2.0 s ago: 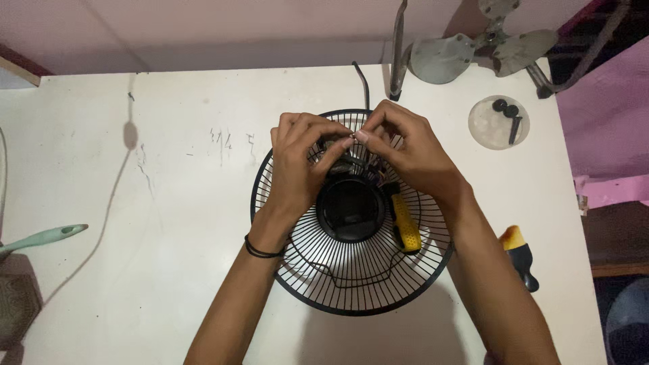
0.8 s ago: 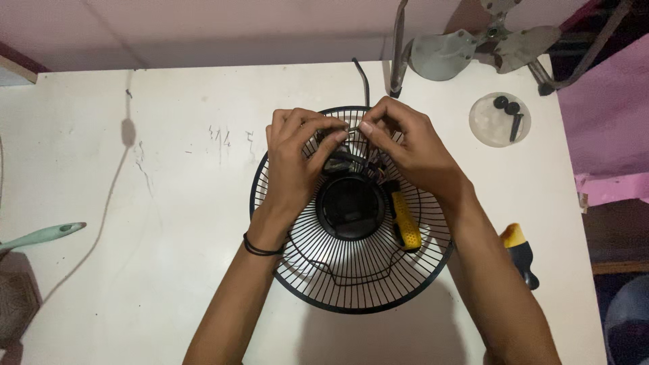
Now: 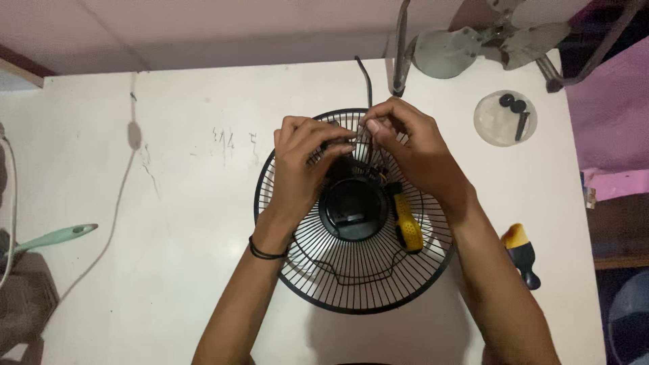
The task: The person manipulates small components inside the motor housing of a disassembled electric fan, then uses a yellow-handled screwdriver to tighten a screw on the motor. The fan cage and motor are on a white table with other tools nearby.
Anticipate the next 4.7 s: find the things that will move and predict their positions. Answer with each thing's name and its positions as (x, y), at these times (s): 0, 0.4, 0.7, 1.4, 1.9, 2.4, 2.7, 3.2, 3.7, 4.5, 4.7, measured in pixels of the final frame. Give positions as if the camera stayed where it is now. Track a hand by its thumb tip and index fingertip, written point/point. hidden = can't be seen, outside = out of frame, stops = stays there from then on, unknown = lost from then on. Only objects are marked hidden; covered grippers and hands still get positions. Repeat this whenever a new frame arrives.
small metal screw: (363, 127) (370, 126) (370, 129) (437, 122) (531, 112) (552, 110) (548, 115) (542, 121) (538, 115) stops
left hand: (349, 153)/(352, 136) (353, 152)/(357, 130) (361, 164)/(363, 130) (438, 160)/(439, 114) (532, 138)/(538, 102) (559, 121)/(561, 92) (535, 123)/(543, 94) (529, 120)/(539, 94) (536, 120)/(548, 90) (525, 109)/(532, 99) (530, 114)/(536, 97)
right hand: (371, 127)/(366, 125) (377, 123)/(368, 122) (375, 129)/(365, 124) (445, 129)/(434, 123) (530, 117)/(520, 111) (549, 116)/(555, 105) (574, 110)/(580, 107) (543, 125)/(556, 120) (537, 126)/(541, 118) stops

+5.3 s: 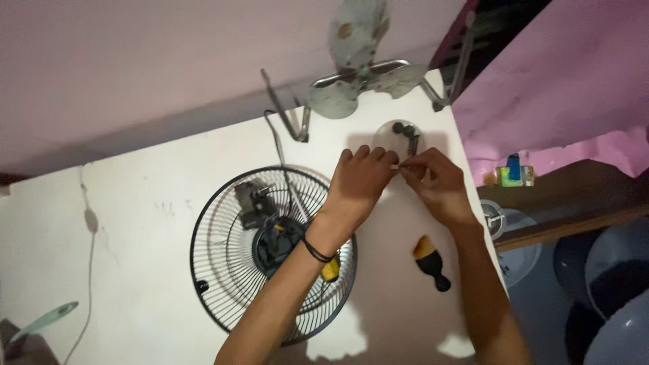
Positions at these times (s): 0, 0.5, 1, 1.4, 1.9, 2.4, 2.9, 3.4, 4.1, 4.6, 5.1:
metal fan motor: (255, 204) (255, 204) (249, 217) (254, 213) (258, 214) (254, 221) (252, 223) (277, 241) (284, 256) stops
black wire fan cage: (274, 253) (274, 253) (274, 253) (274, 253) (274, 253) (271, 268) (270, 273) (267, 276) (260, 277) (253, 273) (253, 273)
left hand: (389, 173)/(389, 161) (346, 247)/(347, 227) (231, 243)/(220, 217) (258, 257)/(223, 199) (257, 252)/(232, 202) (256, 254)/(227, 212) (260, 260)/(220, 229) (271, 280)/(261, 259) (267, 313)/(253, 263) (267, 304)/(254, 281) (263, 298)/(259, 294)
right hand: (403, 175)/(406, 165) (347, 226)/(354, 209) (296, 250)/(293, 232) (280, 252)/(284, 221) (280, 258)/(277, 232) (290, 263)/(272, 242) (277, 275)/(277, 260) (263, 297)/(257, 230) (280, 307)/(270, 248) (281, 310)/(263, 256) (355, 276)/(352, 248)

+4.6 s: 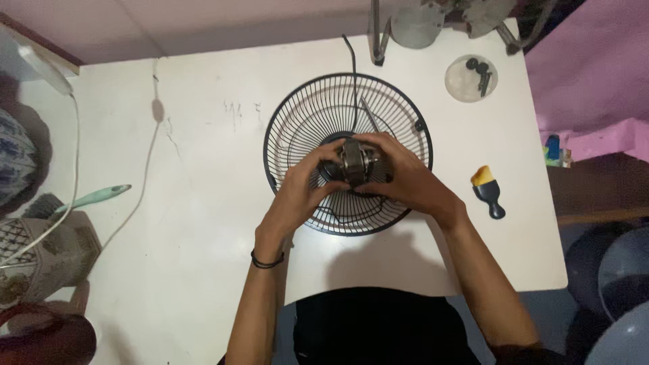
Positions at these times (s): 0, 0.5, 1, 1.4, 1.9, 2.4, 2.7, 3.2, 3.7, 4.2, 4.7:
yellow-handled screwdriver: (380, 140) (380, 140) (380, 140) (388, 145) (400, 124) (410, 116) (407, 117) (425, 144) stops
metal fan motor: (354, 162) (352, 159) (348, 159) (349, 159) (346, 159) (345, 152) (339, 147) stops
left hand: (348, 187)/(342, 160) (343, 182)/(341, 176) (340, 183)/(335, 179) (336, 184)/(334, 179) (338, 185)/(335, 178) (334, 179)/(329, 171) (331, 172)/(328, 165) (330, 171)/(327, 166) (332, 172)/(327, 168) (330, 172)/(328, 166) (330, 173)/(328, 171)
right hand: (360, 195)/(354, 139) (431, 182)/(436, 153) (453, 156)/(450, 147) (391, 172)/(405, 144) (413, 141)/(425, 125) (420, 133)/(443, 118) (425, 127)/(445, 114) (460, 132)/(472, 116) (461, 133)/(473, 120) (465, 134)/(478, 120) (461, 131)/(469, 120)

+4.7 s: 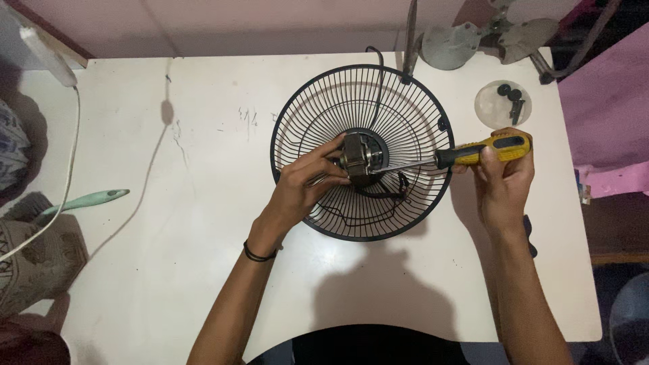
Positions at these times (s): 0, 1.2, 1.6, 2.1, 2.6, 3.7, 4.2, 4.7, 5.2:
right hand: (486, 146)/(494, 135) (518, 142)/(494, 145) (516, 142)/(498, 143) (509, 141)/(496, 142) (497, 154)/(496, 141) (502, 154)/(499, 143) (497, 152)/(503, 138) (505, 157)/(510, 134) (505, 148)/(501, 130)

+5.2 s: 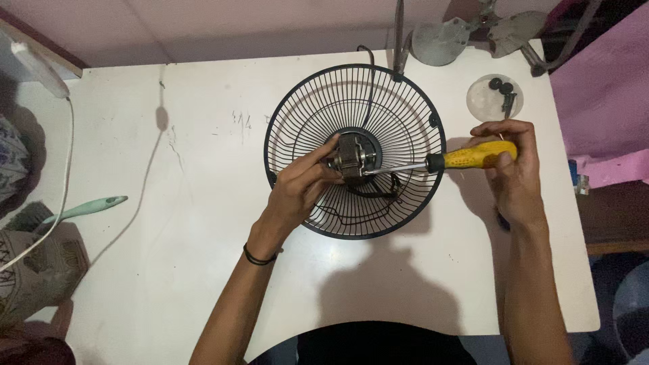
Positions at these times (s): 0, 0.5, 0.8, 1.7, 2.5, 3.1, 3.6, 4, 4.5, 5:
right hand: (495, 145)/(491, 127) (488, 152)/(503, 127) (504, 153)/(504, 130) (495, 155)/(509, 125) (496, 136)/(494, 128) (492, 146)/(494, 136) (482, 143)/(487, 132) (480, 143)/(488, 129) (490, 146)/(491, 132) (481, 147)/(488, 127)

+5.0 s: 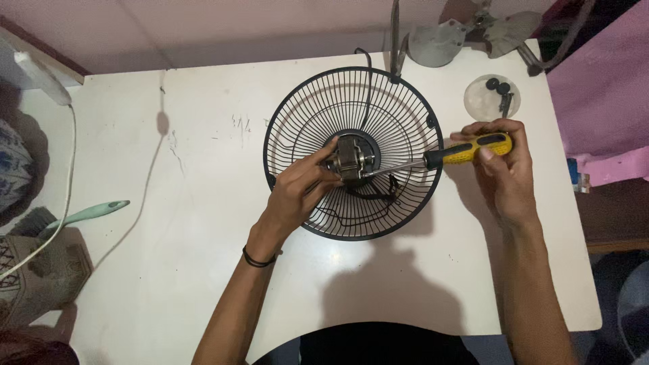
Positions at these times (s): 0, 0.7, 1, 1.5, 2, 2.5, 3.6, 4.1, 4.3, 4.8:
right hand: (479, 149)/(487, 128) (479, 153)/(490, 134) (465, 152)/(486, 143) (496, 143)/(480, 137) (486, 144)/(489, 140) (478, 148)/(489, 141) (476, 140)/(480, 138) (479, 137)/(482, 133) stops

